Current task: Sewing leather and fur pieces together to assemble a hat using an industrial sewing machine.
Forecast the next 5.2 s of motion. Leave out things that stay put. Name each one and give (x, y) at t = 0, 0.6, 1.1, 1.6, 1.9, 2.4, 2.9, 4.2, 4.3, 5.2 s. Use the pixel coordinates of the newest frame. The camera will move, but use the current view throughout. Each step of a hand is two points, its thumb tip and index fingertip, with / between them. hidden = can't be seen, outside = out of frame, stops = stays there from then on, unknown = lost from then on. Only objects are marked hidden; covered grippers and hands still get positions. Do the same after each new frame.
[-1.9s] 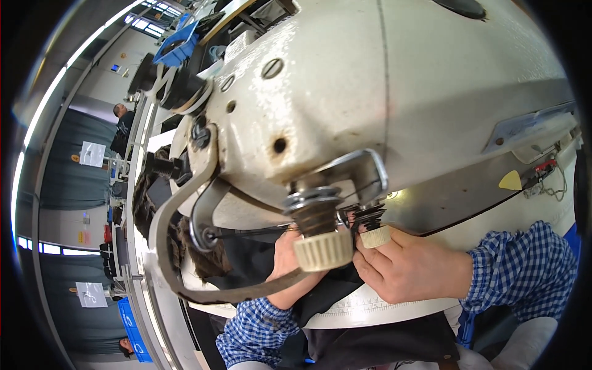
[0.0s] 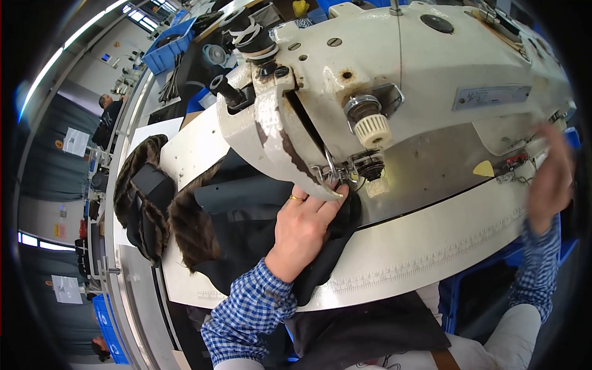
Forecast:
black and dark teal leather hat piece with brown fur trim: (248, 222) (248, 227) (245, 227) (247, 238) (245, 242) (247, 243) (245, 247) (262, 219) (261, 218) (255, 221)
left hand: (322, 216)/(344, 189) (322, 207)/(324, 188) (326, 211)/(329, 197) (325, 228)/(331, 201) (320, 215)/(318, 204) (318, 212)/(313, 203) (317, 222)/(329, 197) (341, 225)/(345, 193) (339, 222)/(344, 190) (328, 230)/(343, 203)
right hand: (534, 159)/(542, 137) (373, 207)/(365, 204) (374, 207)/(356, 191) (365, 256)/(362, 243) (358, 258)/(356, 243) (355, 244)/(352, 226) (367, 248)/(357, 228) (377, 248)/(364, 231) (376, 246)/(362, 229) (361, 297)/(352, 294)

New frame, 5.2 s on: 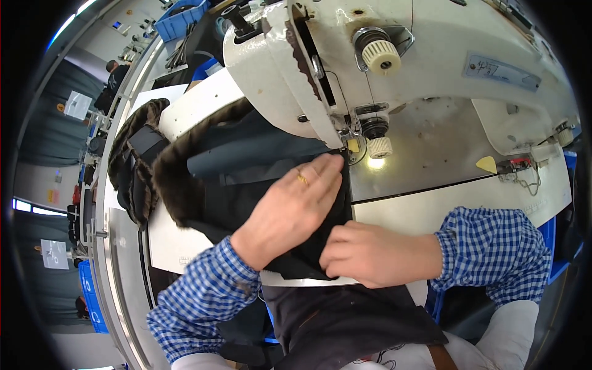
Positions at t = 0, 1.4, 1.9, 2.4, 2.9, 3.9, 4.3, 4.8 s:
black and dark teal leather hat piece with brown fur trim: (245, 185) (250, 187) (246, 173) (249, 172) (247, 167) (249, 175) (241, 174) (241, 191)
left hand: (320, 204)/(338, 177) (326, 223)/(344, 196) (331, 199)/(344, 174) (286, 214)/(303, 181) (304, 204)/(324, 179) (293, 182)/(316, 171) (303, 190)/(332, 167) (321, 200)/(333, 165)
right hand: (347, 279)/(337, 275) (361, 269)/(347, 245) (352, 247)/(339, 230) (353, 254)/(339, 245) (355, 258)/(344, 248) (351, 252)/(347, 239) (348, 244)/(343, 229) (347, 237)/(340, 220)

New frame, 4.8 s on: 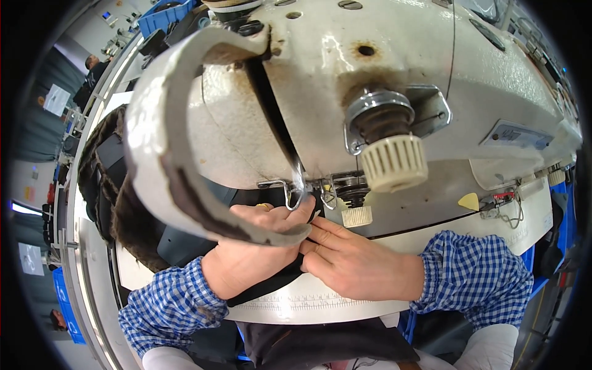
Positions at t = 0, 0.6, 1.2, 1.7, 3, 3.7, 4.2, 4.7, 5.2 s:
black and dark teal leather hat piece with brown fur trim: (208, 222) (221, 209) (229, 235) (240, 227) (231, 226) (225, 216) (218, 219) (222, 224) (223, 225)
left hand: (293, 233)/(307, 197) (233, 283)/(243, 243) (270, 290)/(283, 271) (295, 282)/(295, 265) (294, 297)/(319, 260) (294, 274)/(316, 237) (290, 251)/(315, 214) (290, 267)/(307, 238) (288, 261)/(312, 232)
right hand: (319, 272)/(313, 255) (304, 302)/(289, 298) (317, 322)/(317, 313) (328, 321)/(315, 302) (340, 323)/(325, 308) (337, 305)/(321, 284) (332, 283)/(320, 261) (327, 295)/(325, 279) (321, 288)/(321, 271)

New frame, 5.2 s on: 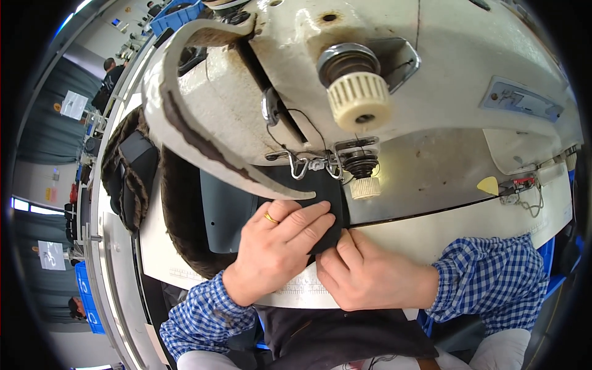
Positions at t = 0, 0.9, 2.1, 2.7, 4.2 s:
black and dark teal leather hat piece with brown fur trim: (242, 208) (245, 213) (243, 191) (249, 196) (238, 183)
left hand: (307, 243)/(330, 214) (310, 247)/(337, 217) (313, 222)/(333, 202) (308, 233)/(331, 206) (306, 207)/(318, 179)
right hand: (339, 271)/(339, 254) (352, 278)/(348, 260) (332, 256)/(330, 234) (348, 274)/(342, 249) (341, 239)/(333, 216)

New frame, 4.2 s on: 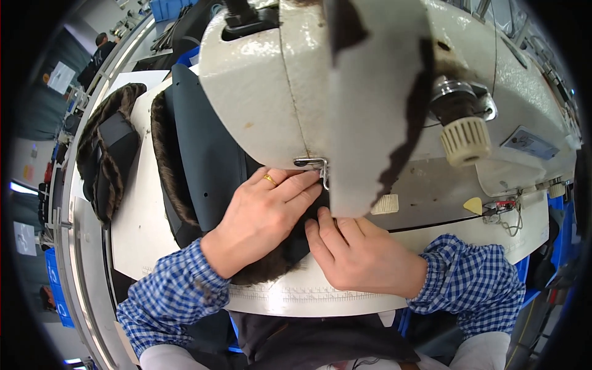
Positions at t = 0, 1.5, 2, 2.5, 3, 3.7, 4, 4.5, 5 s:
black and dark teal leather hat piece with brown fur trim: (229, 180) (238, 196) (238, 200) (233, 196) (237, 197) (224, 184) (227, 187) (225, 195) (215, 183)
left hand: (299, 212)/(314, 185) (287, 208)/(307, 195) (297, 222)/(317, 194) (301, 213)/(307, 188) (299, 205)/(315, 186) (305, 217)/(311, 199) (313, 217)/(319, 199) (312, 214)/(319, 205) (319, 209)/(323, 199)
right hand: (331, 247)/(326, 223) (333, 261)/(327, 235) (333, 264)/(328, 237) (328, 257)/(337, 249) (314, 253)/(313, 234) (335, 267)/(328, 239) (342, 265)/(334, 237) (338, 268)/(328, 238) (333, 251)/(332, 230)

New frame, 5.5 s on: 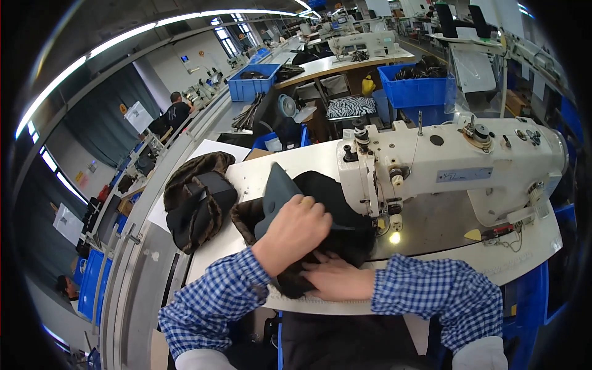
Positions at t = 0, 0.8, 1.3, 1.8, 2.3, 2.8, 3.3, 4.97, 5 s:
black and dark teal leather hat piece with brown fur trim: (305, 227) (286, 240) (297, 250) (299, 255) (303, 256) (301, 259) (303, 258) stops
left hand: (321, 228)/(316, 224) (340, 285)/(357, 263) (342, 271)/(357, 253) (353, 276)/(355, 258) (342, 275)/(347, 260) (338, 275)/(345, 261) (341, 283)/(356, 260) (354, 270)/(358, 262) (354, 270)/(359, 262)
right hand: (312, 295)/(308, 277) (328, 328)/(314, 320) (340, 332)/(340, 322) (455, 259)/(456, 239) (475, 251)/(481, 227) (483, 251)/(484, 234) (475, 242)/(474, 225) (363, 277)/(380, 282) (363, 277)/(380, 282)

